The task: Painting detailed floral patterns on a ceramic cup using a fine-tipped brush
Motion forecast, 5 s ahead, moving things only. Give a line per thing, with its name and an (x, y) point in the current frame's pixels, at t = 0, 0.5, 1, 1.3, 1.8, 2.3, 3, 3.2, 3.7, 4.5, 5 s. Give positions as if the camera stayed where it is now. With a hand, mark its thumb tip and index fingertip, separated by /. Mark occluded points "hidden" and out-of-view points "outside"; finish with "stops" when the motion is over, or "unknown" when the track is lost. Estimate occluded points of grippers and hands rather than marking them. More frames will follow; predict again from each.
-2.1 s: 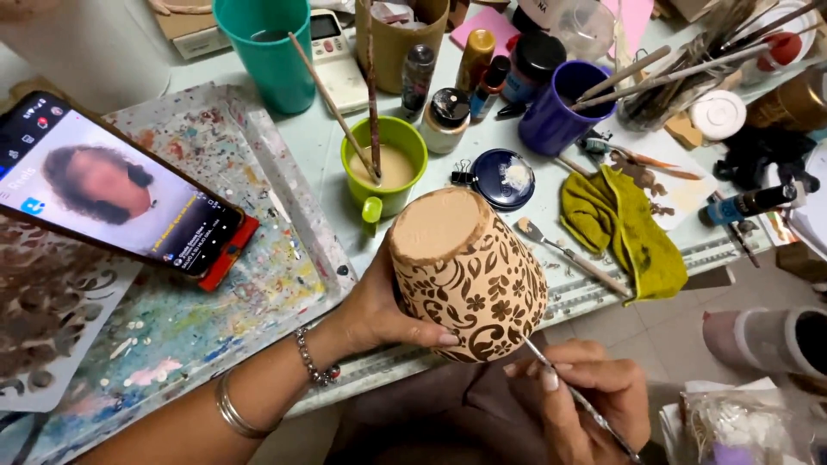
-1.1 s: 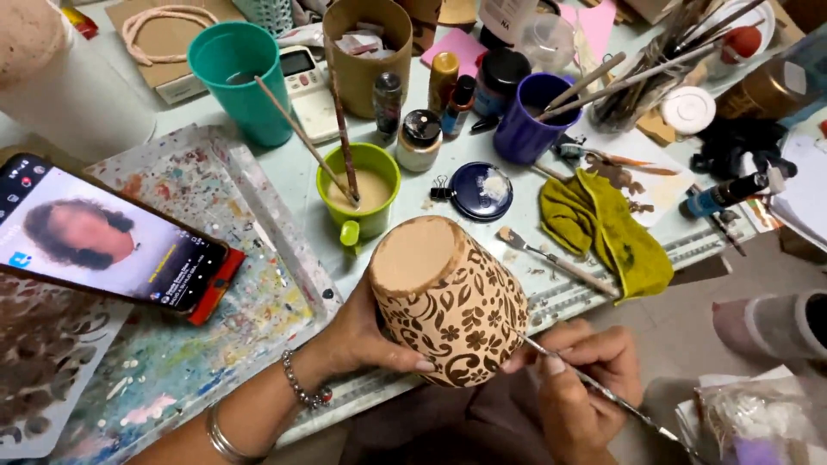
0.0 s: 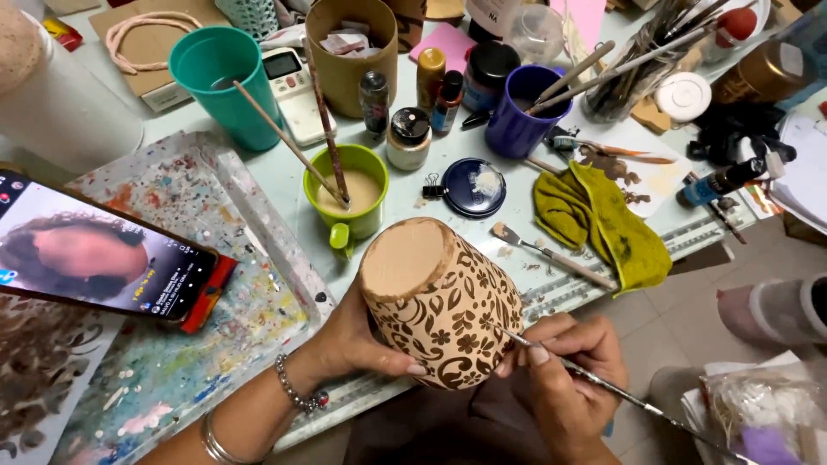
beige cup with brown floral pattern: (441, 305) (441, 305) (441, 305) (441, 305) (442, 309) (449, 308) (484, 274) (476, 268) (461, 256) (455, 247) (455, 246)
fine-tipped paintbrush: (623, 394) (623, 394) (625, 395) (624, 398) (634, 391) (585, 378) (601, 368) (594, 366) (637, 344) (491, 404) (487, 409)
left hand: (416, 367)/(410, 243) (417, 366)/(411, 248) (417, 367)/(416, 246) (417, 365)/(414, 249) (415, 373)/(413, 249) (407, 374)/(416, 273) (411, 343)/(402, 237) (410, 338)/(395, 236) (420, 343)/(384, 247) (436, 339)/(375, 263) (436, 339)/(375, 261)
right hand: (538, 350)/(555, 354) (538, 352)/(555, 354) (538, 352)/(556, 357) (540, 352)/(556, 359) (581, 353)/(591, 349) (532, 350)/(555, 338) (550, 347)/(586, 347) (541, 343)/(577, 343) (629, 341)/(604, 320) (463, 377)/(470, 379) (451, 374)/(457, 375)

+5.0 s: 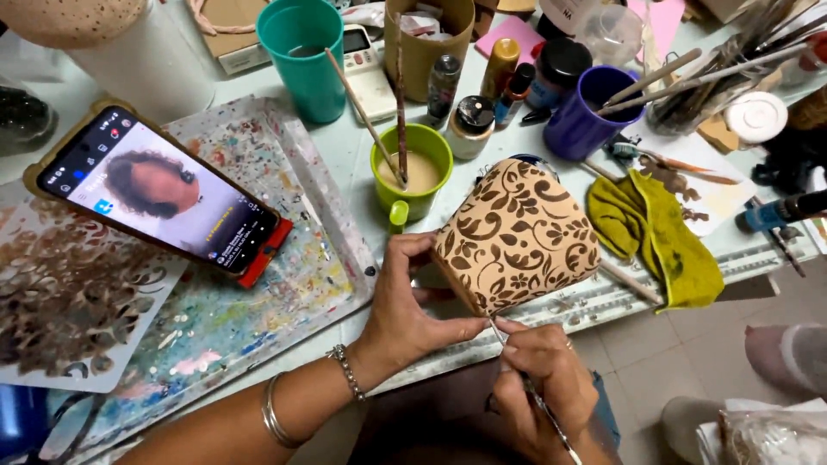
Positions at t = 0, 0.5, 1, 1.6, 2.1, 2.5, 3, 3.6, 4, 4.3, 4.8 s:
beige cup with brown floral pattern: (516, 236) (516, 237) (515, 240) (536, 308) (481, 373) (477, 395) (472, 429) (468, 435) stops
fine-tipped paintbrush: (539, 398) (539, 398) (596, 394) (794, 406) (655, 286) (637, 275) (674, 341) outside outside stops
left hand: (485, 325)/(432, 242) (485, 324)/(434, 245) (485, 326)/(438, 244) (463, 335)/(471, 237) (432, 330)/(490, 284) (456, 362)/(499, 315) (463, 380)/(503, 331) (463, 392)/(501, 339) stops
right hand: (504, 360)/(510, 362) (509, 359)/(512, 364) (563, 363)/(564, 359) (763, 339)/(765, 334) (579, 258)/(580, 254) (580, 243)/(576, 245) (624, 314)/(627, 315) outside (565, 458)/(574, 462) (564, 457)/(572, 464) (562, 461)/outside

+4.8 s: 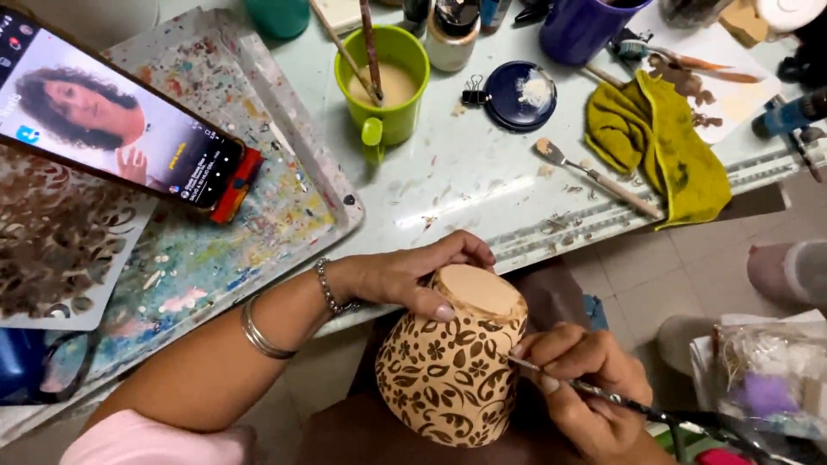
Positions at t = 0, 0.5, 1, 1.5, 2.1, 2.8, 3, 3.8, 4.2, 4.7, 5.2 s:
fine-tipped paintbrush: (631, 404) (629, 406) (636, 400) (635, 401) (630, 397) (592, 397) (591, 398) (598, 397) (609, 405) (592, 415) (589, 411)
left hand: (446, 313)/(488, 268) (446, 315)/(490, 268) (446, 315)/(489, 267) (446, 314)/(490, 268) (445, 315)/(488, 266) (443, 315)/(487, 266) (443, 315)/(487, 265) (444, 314)/(487, 266) (459, 332)/(489, 242) stops
right hand: (549, 377)/(555, 382) (551, 376)/(553, 384) (549, 367)/(557, 373) (550, 371)/(559, 378) (564, 372)/(572, 370) (528, 370)/(539, 375) (528, 372)/(537, 375) (545, 377)/(554, 380) (564, 389)/(588, 390) (533, 388)/(551, 399) (524, 383)/(545, 397)

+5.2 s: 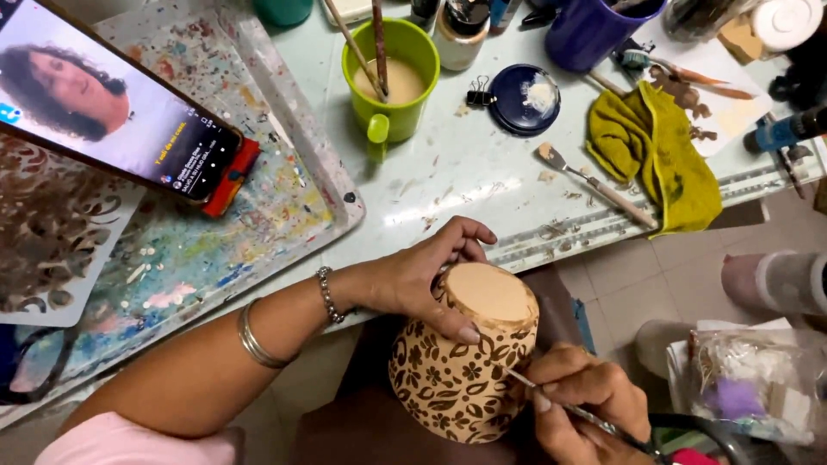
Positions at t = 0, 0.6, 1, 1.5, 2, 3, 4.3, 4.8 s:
fine-tipped paintbrush: (598, 421) (604, 420) (610, 417) (680, 400) (652, 201) (699, 243) (584, 406) (587, 404)
right hand: (533, 391)/(553, 405) (538, 385)/(558, 401) (547, 383)/(566, 398) (633, 381)/(659, 389) (582, 169)/(587, 173) (640, 219)/(623, 214) (532, 388)/(542, 387) (533, 384)/(544, 386)

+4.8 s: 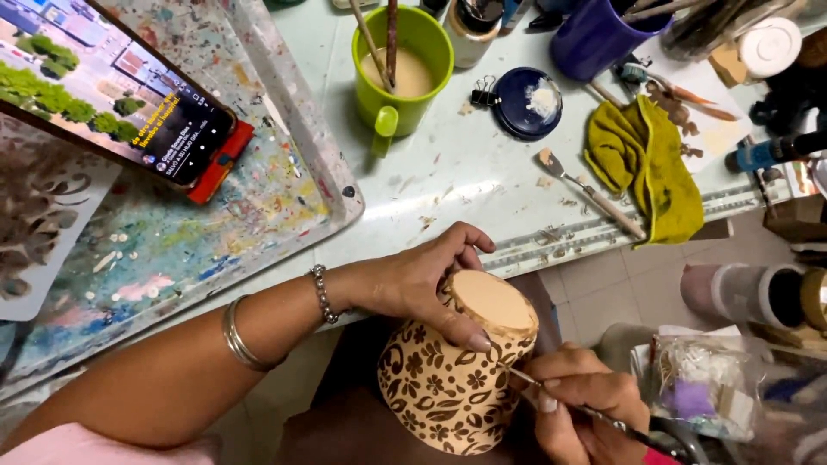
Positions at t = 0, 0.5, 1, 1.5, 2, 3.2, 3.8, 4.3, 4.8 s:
right hand: (544, 394)/(555, 396) (554, 394)/(563, 390) (543, 392)/(554, 400) (542, 396)/(554, 399) (549, 391)/(562, 392) (556, 380)/(564, 380) (545, 378)/(555, 378) (548, 379)/(558, 380) (549, 384)/(559, 384)

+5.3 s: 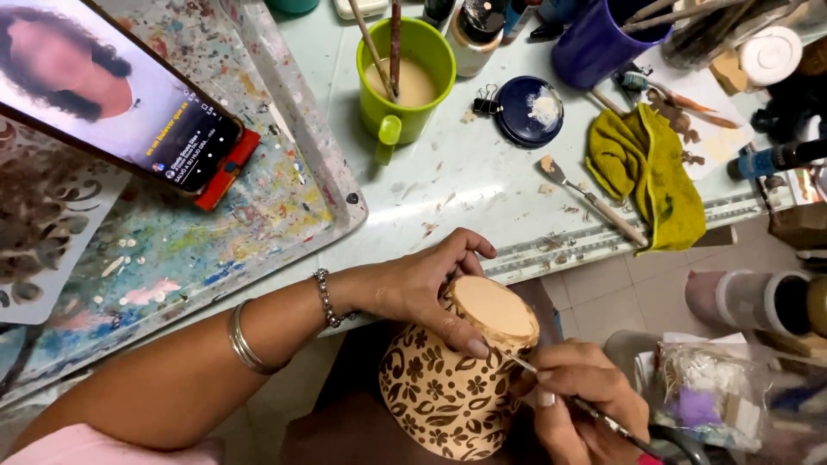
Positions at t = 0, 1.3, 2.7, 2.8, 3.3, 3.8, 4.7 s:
fine-tipped paintbrush: (594, 412) (596, 413) (591, 411) (592, 411) (593, 416) (609, 413) (620, 415)
right hand: (545, 390)/(546, 386) (553, 389)/(552, 393) (548, 392)/(551, 392) (550, 391)/(552, 391) (550, 395)/(555, 400) (566, 390)/(571, 397) (572, 385)/(570, 390)

